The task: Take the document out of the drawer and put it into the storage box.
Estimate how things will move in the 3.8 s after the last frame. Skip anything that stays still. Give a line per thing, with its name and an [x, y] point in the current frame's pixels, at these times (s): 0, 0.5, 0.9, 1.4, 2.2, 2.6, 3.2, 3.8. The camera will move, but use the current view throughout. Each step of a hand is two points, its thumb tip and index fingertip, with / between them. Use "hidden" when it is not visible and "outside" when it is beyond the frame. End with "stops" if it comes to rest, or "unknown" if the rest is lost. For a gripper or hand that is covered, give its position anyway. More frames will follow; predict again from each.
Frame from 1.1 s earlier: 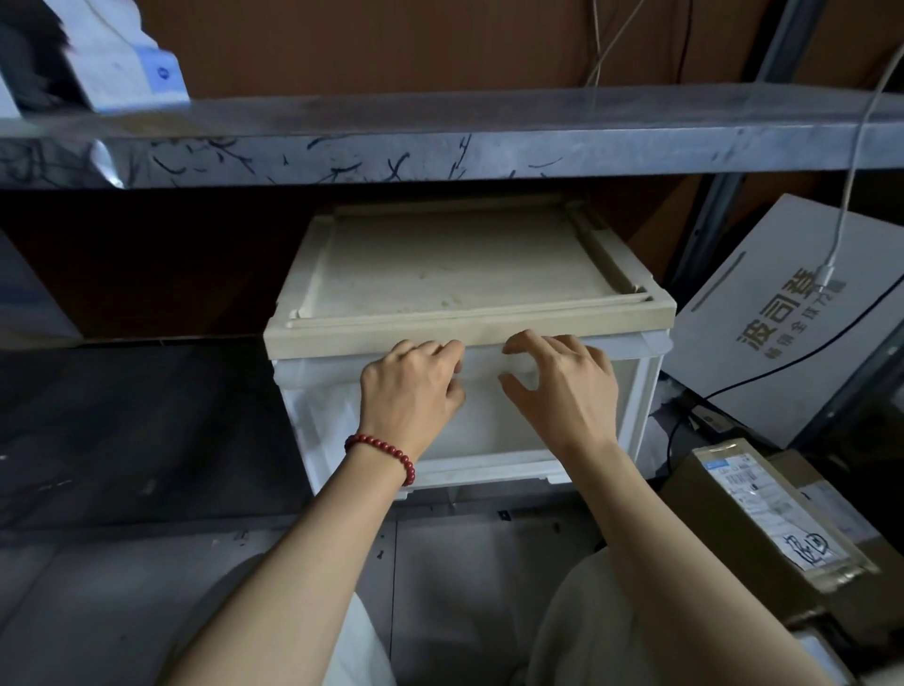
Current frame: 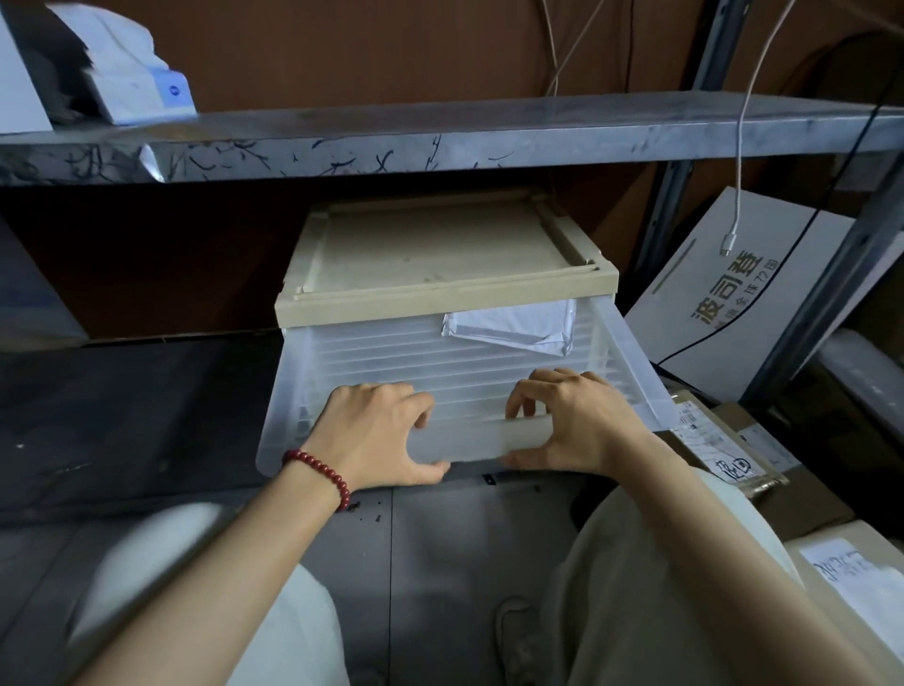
translucent plastic drawer: [459, 393] [461, 403] [460, 403] [435, 381] stops
white document envelope: [511, 321] [511, 321] [511, 321] [511, 321] [513, 324] [528, 341] [522, 329] [545, 357]
left hand: [451, 461]/[420, 423] [457, 484]/[421, 444] [469, 484]/[431, 441] [465, 403]/[455, 355] [482, 374]/[481, 345] [471, 376]/[478, 362] [464, 374]/[468, 320] [475, 413]/[491, 340]
right hand: [500, 458]/[510, 415] [505, 488]/[513, 438] [496, 484]/[510, 437] [517, 395]/[560, 347] [553, 356]/[576, 326] [562, 367]/[583, 339] [561, 364]/[576, 333] [585, 396]/[598, 363]

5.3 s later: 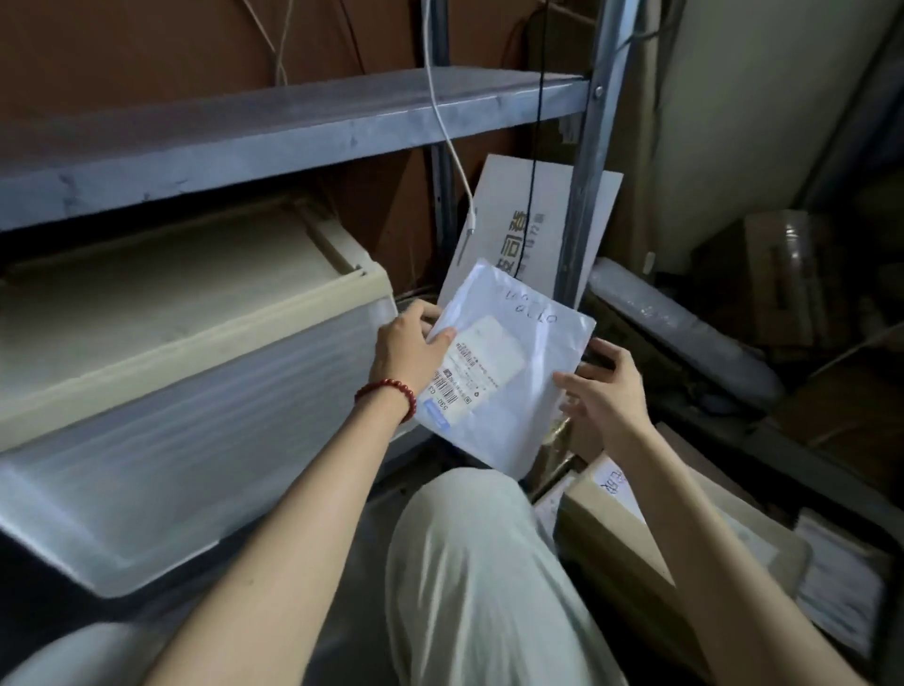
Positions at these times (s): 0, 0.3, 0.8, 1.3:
white document envelope: [499, 366] [574, 374] [680, 381] [695, 478]
left hand: [451, 323]/[446, 320] [542, 358]/[531, 326] [640, 387]/[643, 334] [651, 404]/[660, 357]
right hand: [554, 375]/[585, 343] [625, 370]/[636, 355] [732, 384]/[759, 354] [706, 442]/[687, 420]

